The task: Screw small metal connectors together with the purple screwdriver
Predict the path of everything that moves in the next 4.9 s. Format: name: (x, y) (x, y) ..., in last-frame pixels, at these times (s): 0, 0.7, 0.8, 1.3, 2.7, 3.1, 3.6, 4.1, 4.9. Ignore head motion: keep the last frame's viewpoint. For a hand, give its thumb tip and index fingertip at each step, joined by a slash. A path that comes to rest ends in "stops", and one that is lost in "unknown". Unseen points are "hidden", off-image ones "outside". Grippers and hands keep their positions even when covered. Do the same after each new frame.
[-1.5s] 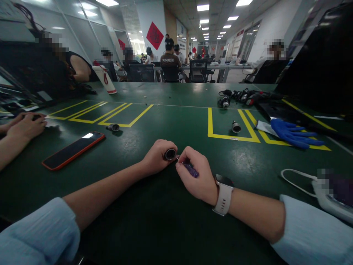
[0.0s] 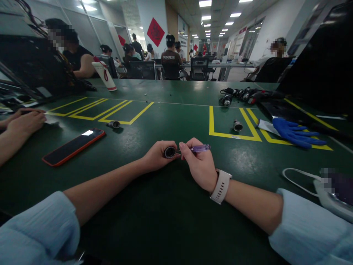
purple screwdriver: (194, 149) (191, 153) (193, 150) (193, 149) (194, 147) (198, 148) (201, 147) (196, 152) (197, 145)
left hand: (180, 156)/(175, 156) (179, 158)/(175, 161) (180, 159)/(177, 161) (179, 158)/(177, 160) (180, 159)/(176, 160) (181, 159)/(174, 158) (182, 159)/(174, 158) (182, 160)/(175, 159) (183, 163)/(176, 158)
right hand: (181, 144)/(184, 156) (178, 148)/(182, 159) (179, 146)/(183, 157) (180, 146)/(183, 157) (181, 142)/(184, 154) (183, 143)/(187, 155) (188, 141)/(195, 158) (183, 146)/(190, 163) (188, 138)/(188, 150)

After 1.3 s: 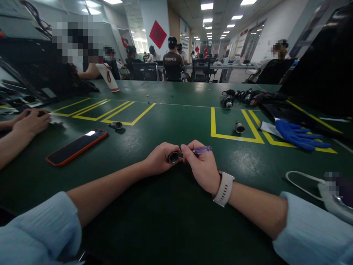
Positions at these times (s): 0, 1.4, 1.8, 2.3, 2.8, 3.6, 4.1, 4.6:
purple screwdriver: (196, 151) (197, 148) (200, 149) (204, 149) (198, 153) (200, 147) (204, 147) (183, 167)
left hand: (181, 159)/(179, 161) (182, 160)/(178, 161) (183, 160)/(176, 159) (184, 161)/(176, 160) (184, 161)/(177, 160) (185, 164)/(178, 159) (172, 152)/(175, 156) (181, 162)/(184, 155)
right hand: (182, 147)/(185, 158) (184, 144)/(187, 155) (186, 144)/(189, 157) (190, 143)/(198, 160) (185, 148)/(193, 164) (190, 139)/(191, 151) (192, 142)/(190, 151) (179, 167)/(172, 164)

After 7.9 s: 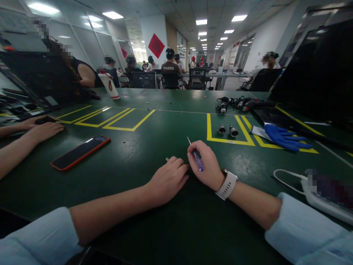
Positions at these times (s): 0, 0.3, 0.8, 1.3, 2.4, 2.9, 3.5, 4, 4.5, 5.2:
purple screwdriver: (196, 156) (194, 157) (196, 154) (194, 155) (194, 153) (196, 156) (194, 162) stops
small metal elbow connector: (168, 160) (168, 158) (179, 171) hidden (153, 143) (162, 155) (166, 165) (165, 165) (163, 155) (167, 150)
left hand: (186, 175)/(187, 172) (187, 177)/(188, 174) (178, 179)/(186, 169) unknown
right hand: (191, 155)/(188, 155) (189, 157)/(186, 155) (188, 155)/(187, 155) (187, 156)/(185, 156) (186, 150)/(183, 157) (187, 150)/(186, 164) (181, 159)/(182, 173) (180, 160)/(182, 174) (180, 158)/(179, 171) (186, 153)/(185, 167)

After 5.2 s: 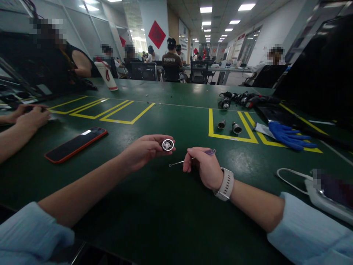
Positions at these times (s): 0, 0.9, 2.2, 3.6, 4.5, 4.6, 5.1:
purple screwdriver: (195, 158) (191, 168) (190, 177) (196, 143) (192, 142) stops
small metal elbow connector: (168, 145) (169, 150) (169, 154) (178, 134) stops
left hand: (164, 151)/(173, 140) (171, 154)/(176, 146) (172, 154)/(178, 149) (183, 141)/(182, 130) stops
right hand: (188, 149)/(186, 164) (179, 161)/(176, 171) (175, 169)/(174, 177) (189, 140)/(184, 140) (187, 141)/(182, 140) (187, 141)/(182, 140) (190, 140)/(185, 139)

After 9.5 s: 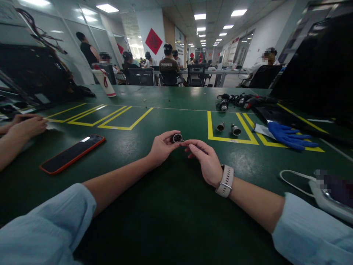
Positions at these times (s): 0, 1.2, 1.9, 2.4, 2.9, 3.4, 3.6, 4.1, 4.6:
purple screwdriver: (194, 146) (192, 151) (198, 148) (195, 154) (193, 153) (191, 150) stops
small metal elbow connector: (177, 138) (176, 137) (174, 145) (173, 151) (172, 150) (170, 146) stops
left hand: (183, 145)/(180, 133) (181, 143)/(179, 132) (181, 151)/(178, 146) (182, 156)/(175, 156) (181, 154)/(175, 154) (181, 152)/(174, 151) stops
right hand: (190, 145)/(183, 143) (185, 150)/(179, 146) (193, 143)/(185, 149) (189, 147)/(183, 157) (190, 144)/(184, 153) (191, 142)/(184, 150) (189, 143)/(183, 151) (190, 141)/(184, 148) (190, 141)/(184, 147)

